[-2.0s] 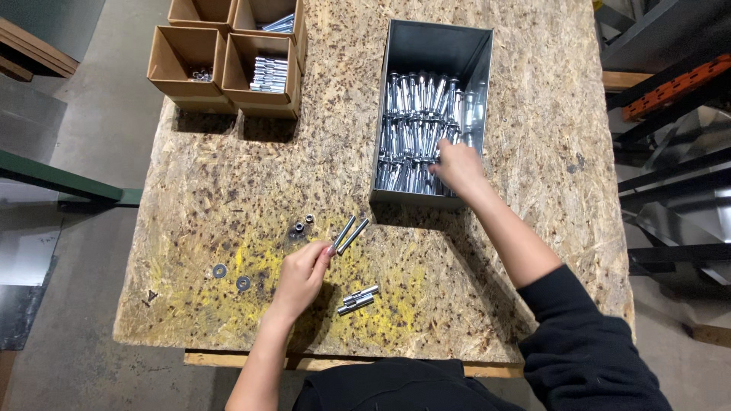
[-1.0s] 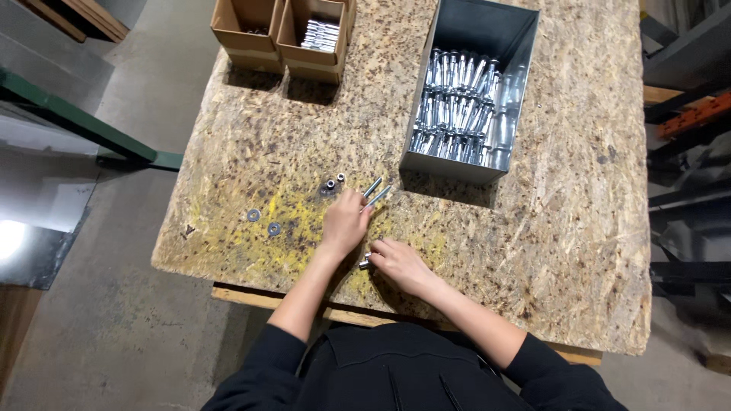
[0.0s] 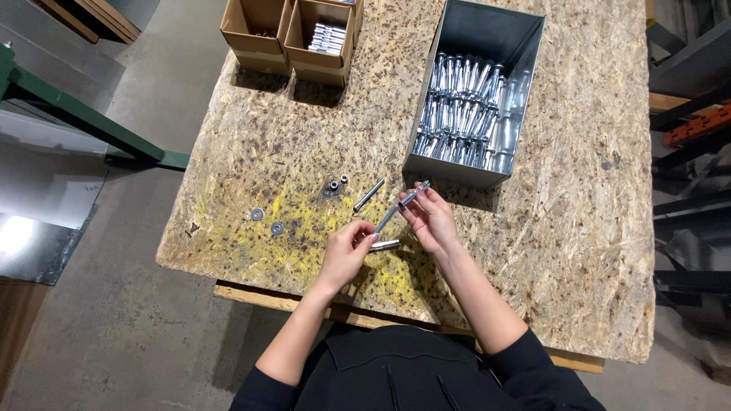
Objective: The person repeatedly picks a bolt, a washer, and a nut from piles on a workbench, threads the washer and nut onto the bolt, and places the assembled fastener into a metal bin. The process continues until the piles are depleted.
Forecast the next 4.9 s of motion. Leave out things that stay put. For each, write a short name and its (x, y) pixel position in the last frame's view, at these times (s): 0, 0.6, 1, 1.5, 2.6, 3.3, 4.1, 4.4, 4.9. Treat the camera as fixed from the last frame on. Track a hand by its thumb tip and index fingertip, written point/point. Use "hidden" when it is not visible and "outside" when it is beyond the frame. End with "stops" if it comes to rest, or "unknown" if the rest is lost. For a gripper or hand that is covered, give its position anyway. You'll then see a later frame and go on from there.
metal anchor sleeve: (413, 194) (387, 210) (387, 211) (380, 220) (383, 214) (386, 213) (387, 218) (386, 221) (392, 219)
flat steel washer: (276, 228) (276, 228) (276, 228) (279, 229) (375, 208) hidden hidden hidden (381, 214)
steel hex nut: (333, 185) (333, 185) (333, 185) (333, 185) (334, 186) (369, 211) hidden hidden (377, 212)
left hand: (376, 239)/(376, 233) (380, 238)/(375, 228) (390, 246)/(369, 227) (290, 233)/(274, 229) (340, 198)/(333, 184) (369, 213)/(367, 209) (370, 210)/(372, 221) (365, 209)/(372, 228) (383, 223)/(390, 200)
right hand: (419, 193)/(417, 186) (383, 217)/(381, 210) (388, 223)/(384, 218) (387, 238)/(384, 227) (393, 231)/(387, 220) (402, 218)/(393, 208) (396, 217)/(391, 213) stops

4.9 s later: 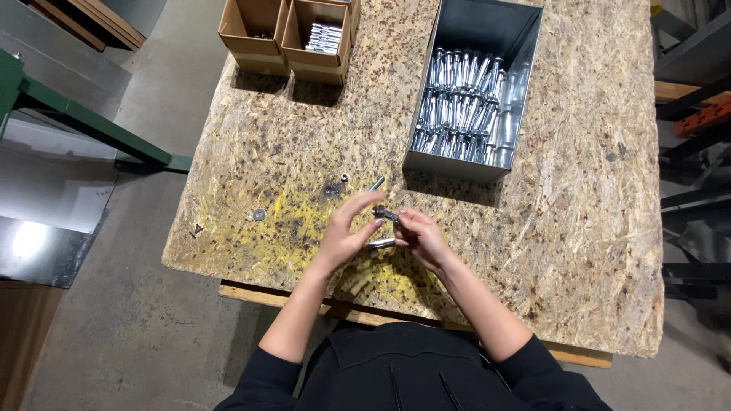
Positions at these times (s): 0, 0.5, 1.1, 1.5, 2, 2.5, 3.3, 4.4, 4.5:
steel bolt: (389, 216) (390, 217) (389, 214) (395, 226) (405, 224) (446, 252) hidden hidden hidden
metal anchor sleeve: (391, 216) (391, 217) (390, 214) (395, 226) (406, 224) (447, 253) hidden hidden hidden
flat steel washer: (380, 211) (381, 211) hidden hidden hidden (440, 235) hidden hidden hidden
steel hex nut: (377, 210) (377, 210) hidden hidden hidden (436, 235) hidden hidden hidden
left hand: (381, 220)/(387, 197) (376, 215)/(389, 206) (375, 204)/(378, 212) (385, 215)/(392, 213) (394, 217)/(389, 228) (433, 226)/(422, 231) (374, 207)/(373, 217) (362, 205)/(357, 196) (369, 206)/(361, 197)
right hand: (400, 217)/(392, 214) (400, 216)/(397, 221) (405, 215)/(401, 220) (405, 225)/(395, 237) (421, 224)/(416, 232) (441, 250)/(431, 221) (506, 62)/(499, 55) (493, 141)/(489, 139) (451, 184)/(448, 180)

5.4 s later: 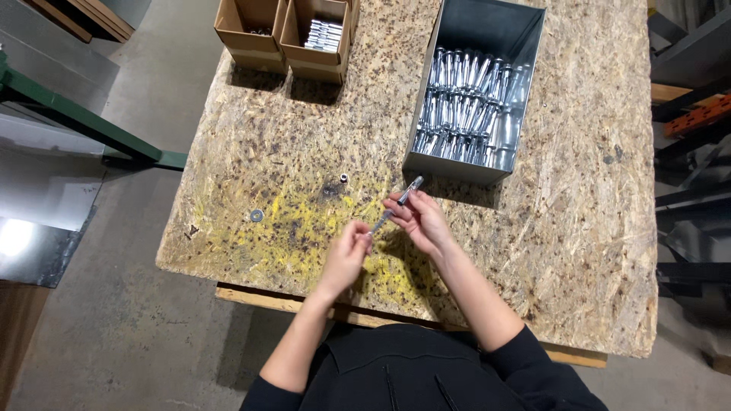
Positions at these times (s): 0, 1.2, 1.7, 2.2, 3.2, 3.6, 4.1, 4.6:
steel bolt: (380, 223) (386, 217) (377, 223) (379, 226) (391, 214) (394, 216) stops
metal anchor sleeve: (410, 191) (388, 209) (374, 220) (378, 224) (392, 215) stops
flat steel washer: (256, 216) (256, 214) (292, 207) (370, 216) hidden hidden hidden hidden
steel hex nut: (344, 178) (344, 178) (344, 178) (344, 178) (378, 205) (383, 214) stops
left hand: (369, 238)/(373, 236) (269, 219)/(251, 212) (295, 210)/(293, 202) (371, 223)/(373, 215) (379, 211)/(378, 204) (384, 216)/(383, 220) (384, 216)/(383, 213) (383, 212)/(380, 228)
right hand: (410, 195)/(407, 195) (386, 226)/(377, 223) (383, 240)/(378, 231) (382, 240)/(376, 229) (401, 229)/(395, 218) (407, 218)/(398, 211) stops

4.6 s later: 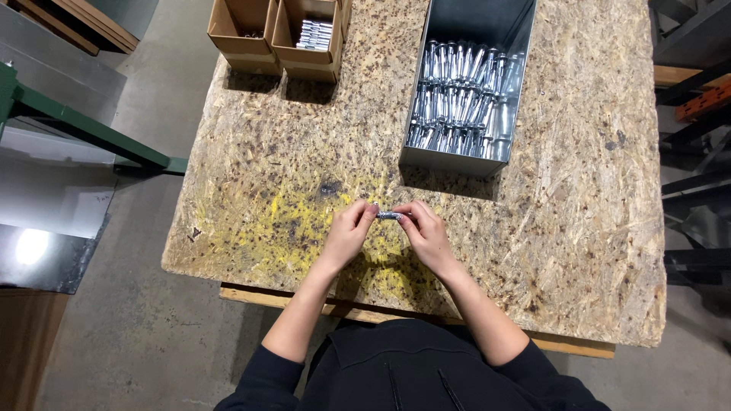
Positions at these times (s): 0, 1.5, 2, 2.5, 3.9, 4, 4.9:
steel bolt: (387, 216) (390, 214) (396, 220) (399, 223) (455, 197) (472, 179) (499, 110)
metal anchor sleeve: (388, 216) (390, 214) (396, 220) (399, 223) (455, 199) (470, 181) (496, 113)
flat steel washer: hidden hidden hidden hidden (461, 180) (482, 162) (510, 97)
steel hex nut: (376, 213) (377, 209) hidden hidden (464, 174) (486, 156) (513, 90)
left hand: (377, 208)/(374, 224) (374, 206)/(379, 198) (381, 215)/(386, 217) (389, 220)/(388, 222) (405, 198)/(410, 205) (394, 195)/(399, 201) (385, 196)/(388, 195)
right hand: (399, 215)/(393, 212) (401, 217)/(395, 214) (406, 223)/(401, 219) (409, 224)/(403, 224) (451, 201)/(453, 168) (472, 178)/(480, 148) (506, 107)/(510, 84)

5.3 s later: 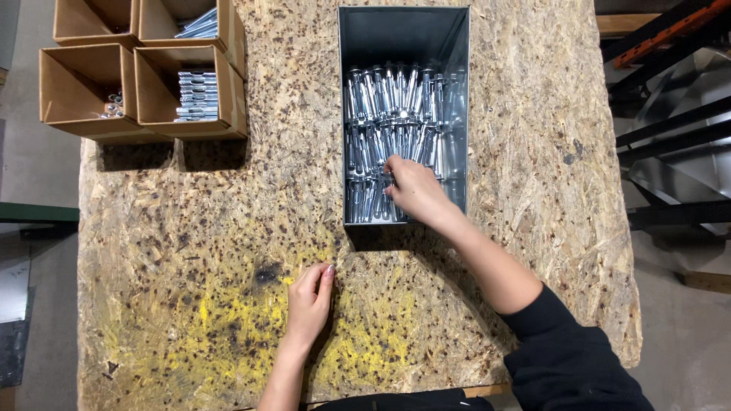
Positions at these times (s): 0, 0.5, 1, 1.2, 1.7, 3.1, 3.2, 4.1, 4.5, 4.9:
left hand: (332, 274)/(335, 267) (323, 277)/(327, 270) (324, 277)/(329, 271) (320, 280)/(325, 275) (311, 308)/(317, 304) outside outside outside outside/(33, 407) (86, 405)/(108, 402)
right hand: (389, 193)/(387, 176) (381, 188)/(402, 176) (387, 196)/(386, 167) (393, 185)/(396, 161) (434, 295)/(429, 287) (355, 387)/(350, 374) (354, 395)/(349, 381) (323, 366)/(316, 354) (289, 372)/(284, 360) (280, 377)/(277, 366)

